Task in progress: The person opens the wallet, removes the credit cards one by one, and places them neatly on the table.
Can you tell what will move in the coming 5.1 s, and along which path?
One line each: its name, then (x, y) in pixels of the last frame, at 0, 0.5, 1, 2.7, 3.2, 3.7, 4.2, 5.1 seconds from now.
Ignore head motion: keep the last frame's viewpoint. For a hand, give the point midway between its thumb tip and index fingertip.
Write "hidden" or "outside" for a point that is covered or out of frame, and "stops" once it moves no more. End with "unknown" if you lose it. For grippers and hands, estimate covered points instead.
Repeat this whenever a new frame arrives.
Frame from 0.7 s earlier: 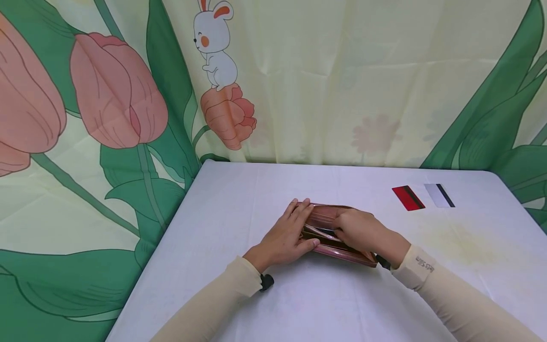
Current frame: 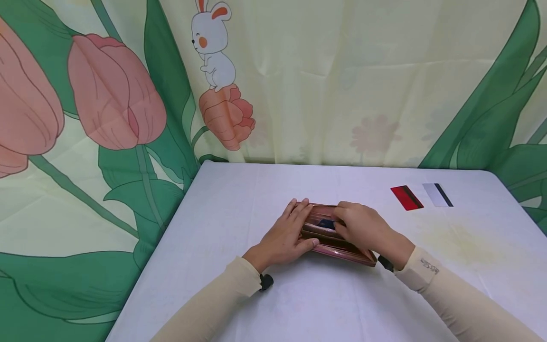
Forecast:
blue VIP card: (327, 224) (335, 215) (354, 208) hidden hidden (419, 230) stops
right hand: (341, 226) (344, 212) (364, 200) unknown

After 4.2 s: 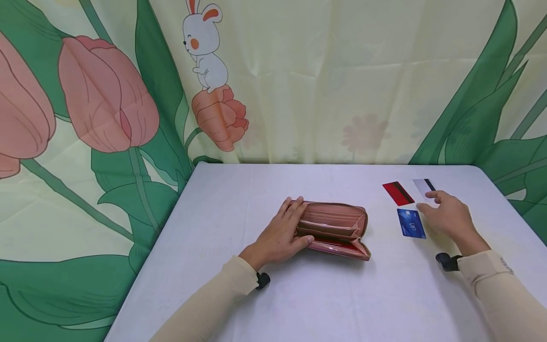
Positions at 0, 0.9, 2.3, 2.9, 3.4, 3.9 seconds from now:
blue card with stripe: hidden hidden hidden (324, 224) (330, 216) (350, 202)
right hand: (431, 201) (390, 184) (333, 235) (336, 226) (346, 215) (372, 205)

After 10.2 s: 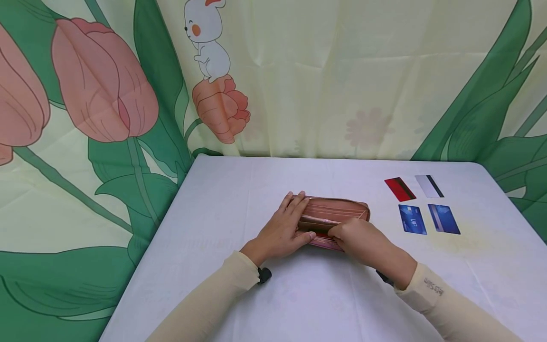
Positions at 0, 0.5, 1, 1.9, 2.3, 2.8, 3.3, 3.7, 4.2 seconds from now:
red VIP card: hidden (322, 234) (322, 233) (320, 226) (321, 225) (332, 224) (374, 212) (416, 221) (427, 247)
right hand: (336, 242) (338, 241) (337, 241) (338, 238) (339, 233) (350, 227) (395, 218) (434, 224) (446, 249)

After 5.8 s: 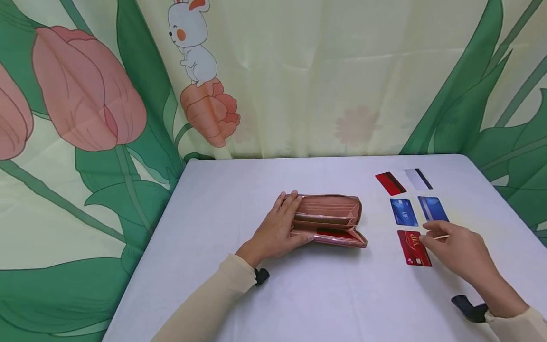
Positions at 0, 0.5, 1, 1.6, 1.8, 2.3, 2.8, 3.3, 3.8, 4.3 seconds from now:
red VIP card: (334, 232) (334, 232) (334, 232) (334, 232) (334, 232) (327, 231) (326, 231) (324, 231) (321, 226) (326, 221)
right hand: (430, 234) (405, 218) (372, 209) (340, 228) (334, 237) (335, 242) (335, 241) (336, 240) (337, 236) (338, 228)

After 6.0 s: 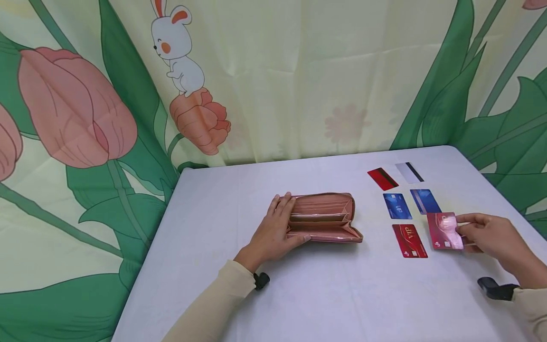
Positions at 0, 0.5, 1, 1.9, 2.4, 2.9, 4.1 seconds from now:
pink zip wallet: hidden (321, 217) (320, 217) (319, 216) (315, 213) (315, 217) (308, 225)

